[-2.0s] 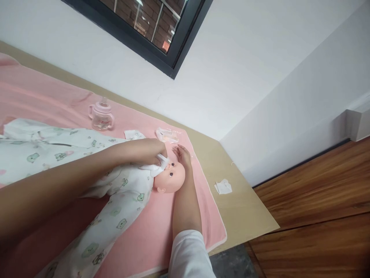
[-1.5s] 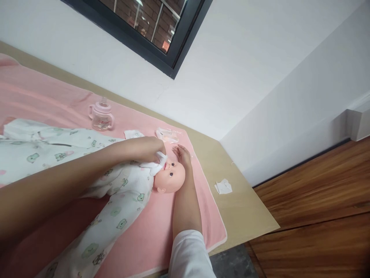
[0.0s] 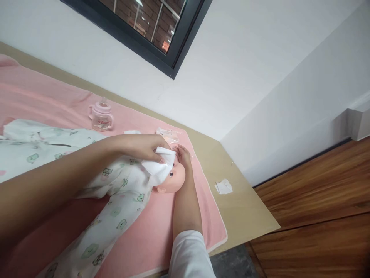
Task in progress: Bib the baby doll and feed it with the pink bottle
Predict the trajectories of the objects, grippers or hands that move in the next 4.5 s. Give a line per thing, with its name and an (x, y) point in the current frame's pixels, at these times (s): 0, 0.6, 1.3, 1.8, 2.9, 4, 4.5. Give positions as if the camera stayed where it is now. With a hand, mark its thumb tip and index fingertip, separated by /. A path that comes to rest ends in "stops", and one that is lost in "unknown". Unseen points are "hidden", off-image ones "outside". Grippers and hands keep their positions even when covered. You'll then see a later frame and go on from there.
left hand: (162, 160)/(161, 161) (159, 160)/(157, 163) (160, 156)/(158, 159) (157, 153)/(157, 156) (153, 160)/(163, 165) (157, 153)/(162, 156) (156, 160)/(165, 165)

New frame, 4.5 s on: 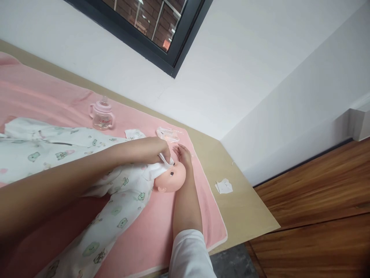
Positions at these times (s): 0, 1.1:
white wiping cloth: (158, 167) (160, 152)
left hand: (156, 160)/(166, 164) (155, 146)/(165, 149)

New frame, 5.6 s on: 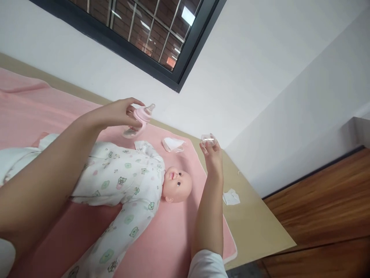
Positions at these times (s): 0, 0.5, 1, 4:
pink baby bottle with handles: (139, 120) (160, 142) (158, 143) (198, 162)
clear bottle cap: (208, 140) (184, 135) (176, 133) (204, 155)
left hand: (142, 124)/(144, 106) (160, 149)/(169, 125) (165, 150)/(175, 116) unknown
right hand: (207, 140)/(209, 135) (176, 137)/(188, 123) (169, 150)/(181, 120) (197, 161)/(206, 151)

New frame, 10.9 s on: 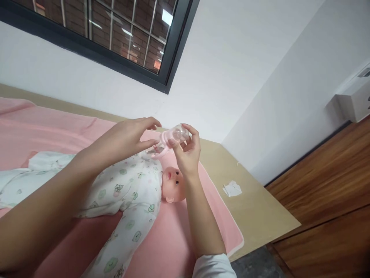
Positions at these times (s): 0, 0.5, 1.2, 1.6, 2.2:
pink baby bottle with handles: (165, 141) (154, 143) (150, 144) (149, 143) (150, 140)
clear bottle cap: (181, 133) (174, 136) (170, 140) (169, 140) (181, 135)
left hand: (161, 142)/(159, 129) (154, 150)/(165, 128) (145, 149)/(157, 144) (146, 149)/(159, 143) (144, 148)/(157, 140)
right hand: (169, 138)/(181, 125) (160, 143)/(176, 124) (158, 146)/(168, 126) (157, 148)/(168, 127) (172, 139)/(183, 123)

